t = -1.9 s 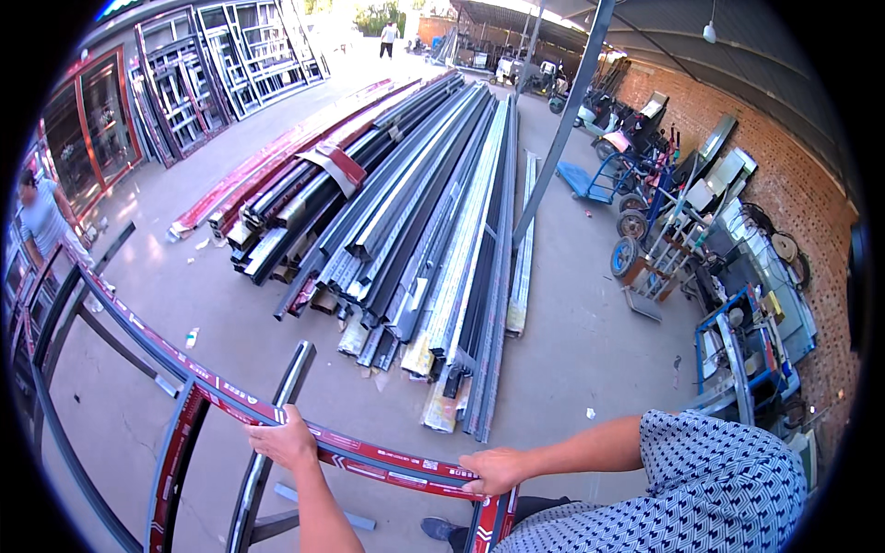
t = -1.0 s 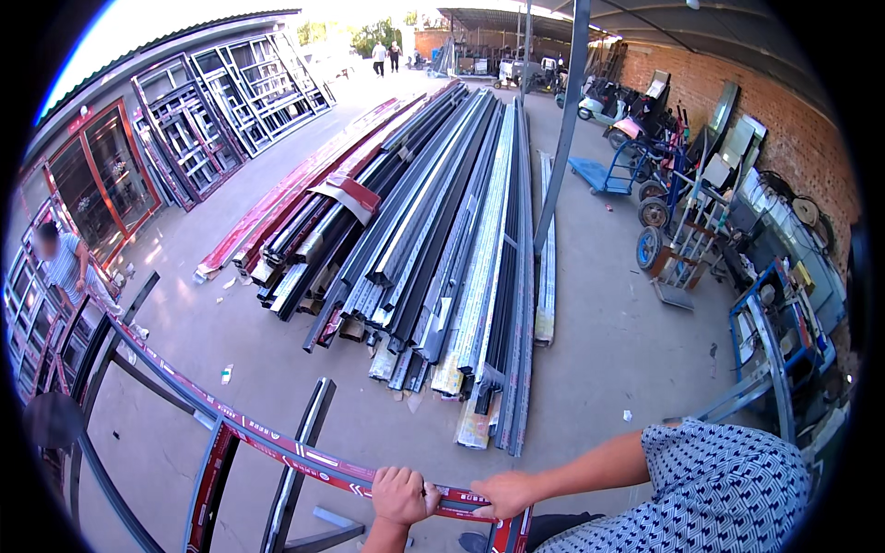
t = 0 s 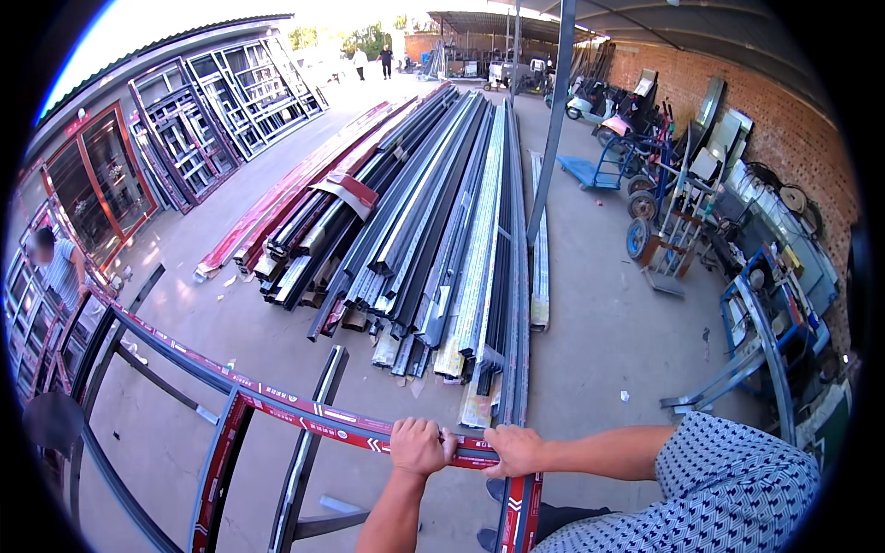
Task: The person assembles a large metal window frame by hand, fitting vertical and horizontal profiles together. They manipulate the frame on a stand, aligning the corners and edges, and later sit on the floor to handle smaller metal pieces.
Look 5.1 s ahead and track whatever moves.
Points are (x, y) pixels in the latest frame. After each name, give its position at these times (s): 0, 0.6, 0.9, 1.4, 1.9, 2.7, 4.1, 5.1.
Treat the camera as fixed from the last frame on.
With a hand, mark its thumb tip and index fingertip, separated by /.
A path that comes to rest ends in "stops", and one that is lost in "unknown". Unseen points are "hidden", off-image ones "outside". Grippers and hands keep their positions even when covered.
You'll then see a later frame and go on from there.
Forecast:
large grey window frame with red tape: (235, 412) (233, 419) (211, 477) (224, 486) (251, 472) (267, 465) (254, 472) (200, 536)
left hand: (445, 429)/(433, 437) (445, 432)/(433, 440) (449, 430)/(435, 439) (444, 429)/(431, 437) (441, 427)/(432, 437) (440, 423)/(432, 435) (443, 425)/(433, 437) (455, 422)/(450, 430)
right hand: (485, 473)/(496, 444) (485, 474)/(495, 444) (495, 471)/(501, 440) (488, 470)/(502, 441) (500, 473)/(513, 445) (490, 465)/(511, 448) (494, 473)/(514, 446) (259, 513)/(211, 487)

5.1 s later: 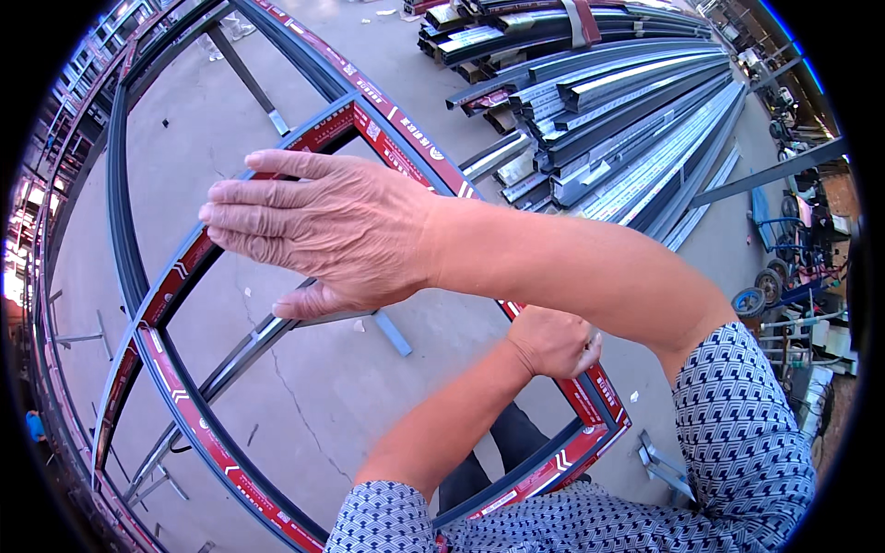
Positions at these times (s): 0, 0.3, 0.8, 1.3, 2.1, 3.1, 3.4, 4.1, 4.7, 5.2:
large grey window frame with red tape: (173, 283) (167, 281) (167, 270) (167, 277) (189, 263) (245, 257) (239, 267) (252, 264) stops
grey metal glazing strip with red tape: hidden hidden hidden hidden hidden (450, 246) (453, 261) (423, 313) (423, 275) (345, 330)
left hand: (594, 333)/(576, 332) (600, 338)/(573, 337) (600, 339)/(573, 335) (598, 342)/(572, 339) (594, 337)/(573, 333) (538, 302)/(478, 280) (533, 299)/(501, 306) (497, 355)/(459, 350) (475, 442)/(458, 426) (364, 543)/(364, 529)
right hand: (283, 310)/(222, 232) (391, 227)/(366, 186) (373, 195)/(355, 156) (316, 231)/(279, 194) (582, 251)/(571, 239) (613, 366)/(580, 377) (610, 368)/(580, 377) (549, 440)/(545, 397) (525, 395)/(526, 386) (409, 433)/(433, 407)

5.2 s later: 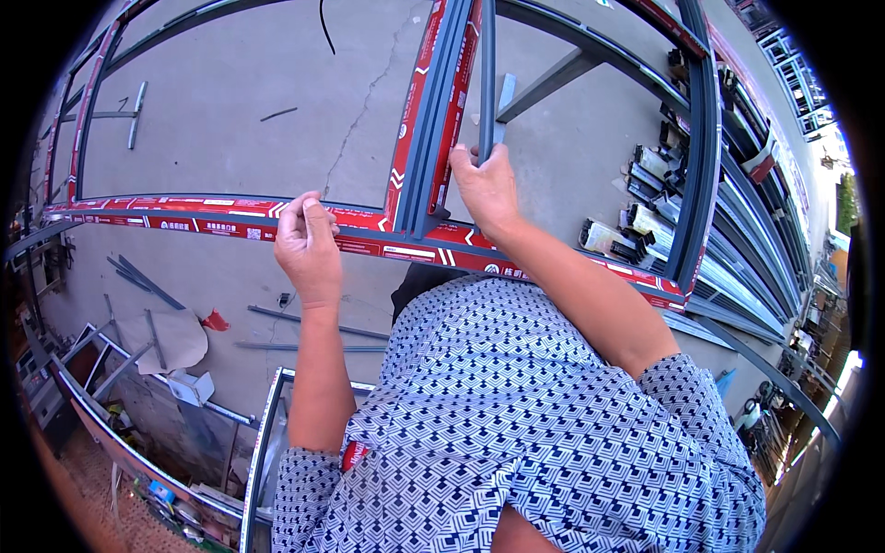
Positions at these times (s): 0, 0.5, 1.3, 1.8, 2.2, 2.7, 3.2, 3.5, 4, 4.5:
grey metal glazing strip with red tape: (488, 55) (499, 35) (506, 41) (509, 34) (534, 40) (604, 107) (618, 119) stops
grey metal glazing strip with red tape: (460, 90) (460, 90) (460, 90) (460, 90) (460, 90) (460, 90) (460, 90) (498, 73) (506, 30) (508, 28)
left hand: (312, 200)/(320, 193) (343, 202)/(342, 198) (351, 206)/(349, 203) (351, 206)/(349, 202) (350, 205)/(348, 201) (341, 199)/(339, 198) (336, 199)/(330, 198) (352, 198)/(346, 195) (360, 208)/(359, 205) (359, 209)/(359, 204)
right hand: (459, 145)/(479, 157) (443, 146)/(480, 160) (460, 150)/(468, 149) (464, 146)/(471, 146) (504, 142)/(511, 159) (591, 225)/(614, 222) (536, 158)/(543, 152) (456, 91)/(473, 112) (463, 96)/(474, 110) (466, 98)/(472, 113)

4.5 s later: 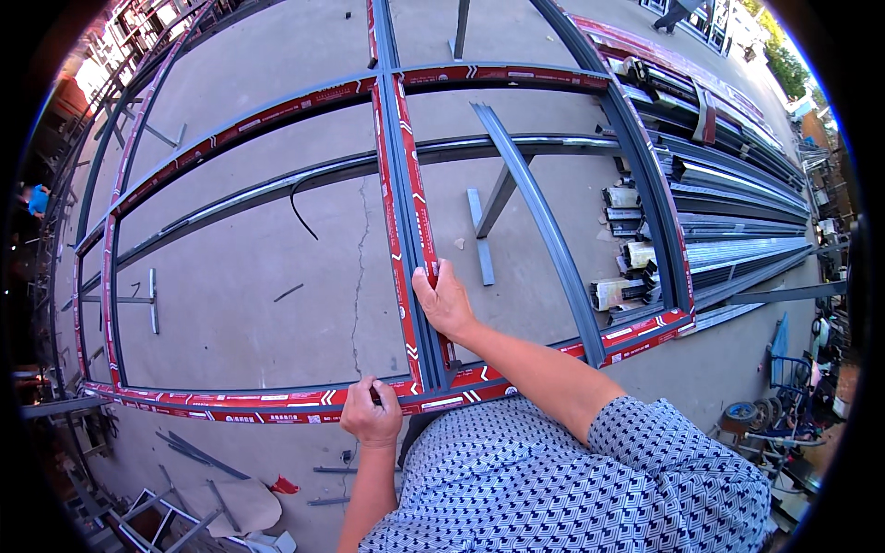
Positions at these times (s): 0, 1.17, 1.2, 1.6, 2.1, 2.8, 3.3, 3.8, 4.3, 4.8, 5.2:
grey metal glazing strip with red tape: (419, 207) (419, 202) (419, 202) (420, 203) (419, 204) (419, 203) (421, 203) (431, 252) (430, 263) (420, 212) (418, 201)

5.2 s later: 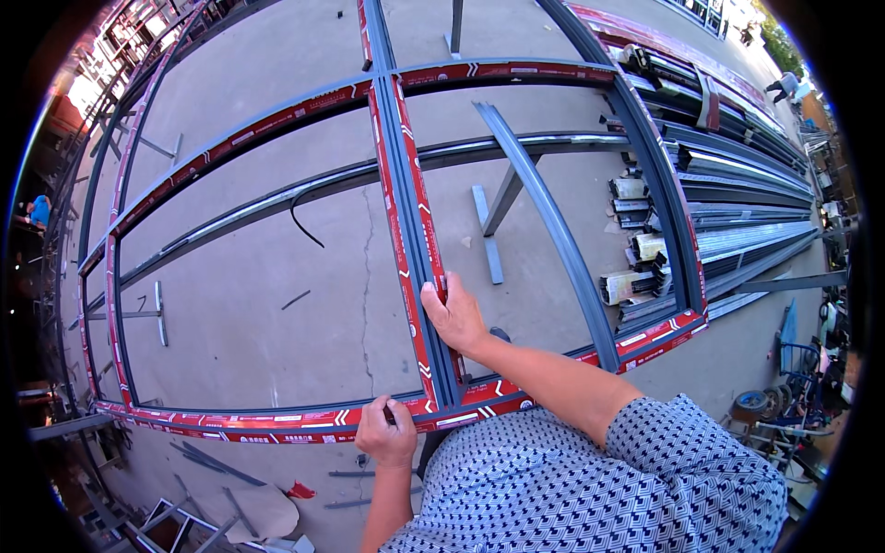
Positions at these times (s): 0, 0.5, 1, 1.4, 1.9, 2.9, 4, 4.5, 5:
grey metal glazing strip with red tape: (425, 214) (422, 214) (421, 209) (432, 226) (435, 272) (441, 279) stops
left hand: (389, 401)/(386, 397) (410, 288)/(376, 279) (434, 250)/(399, 254) (441, 249)/(405, 247) (439, 252)/(410, 246) (441, 254)/(434, 254) (442, 254)/(424, 255) (440, 250)/(429, 253) (443, 261)/(431, 254)
right hand: (427, 285)/(439, 284) (425, 287)/(440, 288) (423, 293)/(440, 292) (428, 286)/(446, 287) (419, 288)/(439, 278) (435, 289)/(444, 281) (426, 310)/(455, 318) (428, 310)/(453, 321) (432, 308)/(451, 313)

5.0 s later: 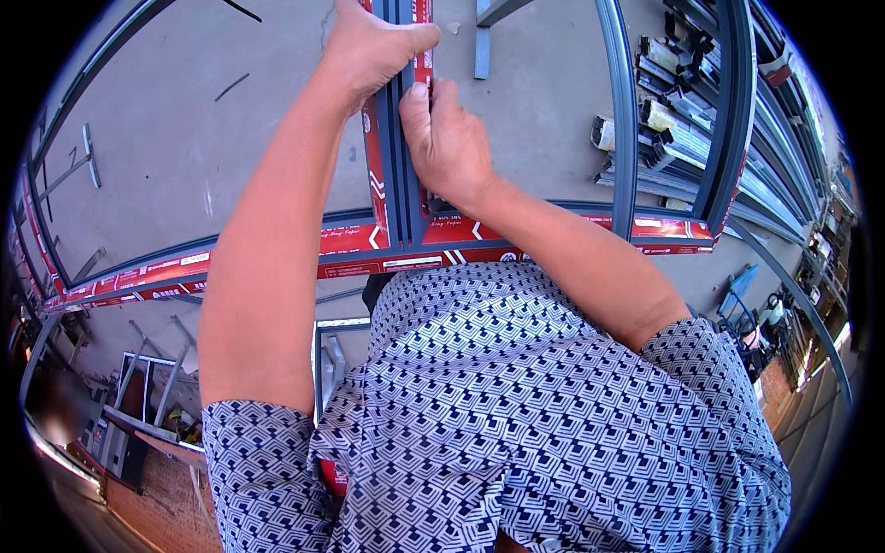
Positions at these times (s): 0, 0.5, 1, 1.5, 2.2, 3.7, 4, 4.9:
grey metal glazing strip with red tape: (423, 62) (421, 68) (421, 68) (419, 78) (436, 87) outside outside outside
left hand: (439, 28)/(419, 16) (433, 33)/(394, 9) (443, 41)/(378, 17) (444, 59)/(405, 36) (445, 50)/(392, 5) (448, 59)/(379, 26) (433, 50)/(347, 15) (452, 57)/(442, 57)
right hand: (405, 93)/(430, 104) (408, 93)/(427, 103) (400, 102)/(427, 113) (412, 106)/(425, 116) (449, 109)/(434, 125) (413, 103)/(441, 77) (383, 115)/(423, 110) (531, 92)/(585, 52)

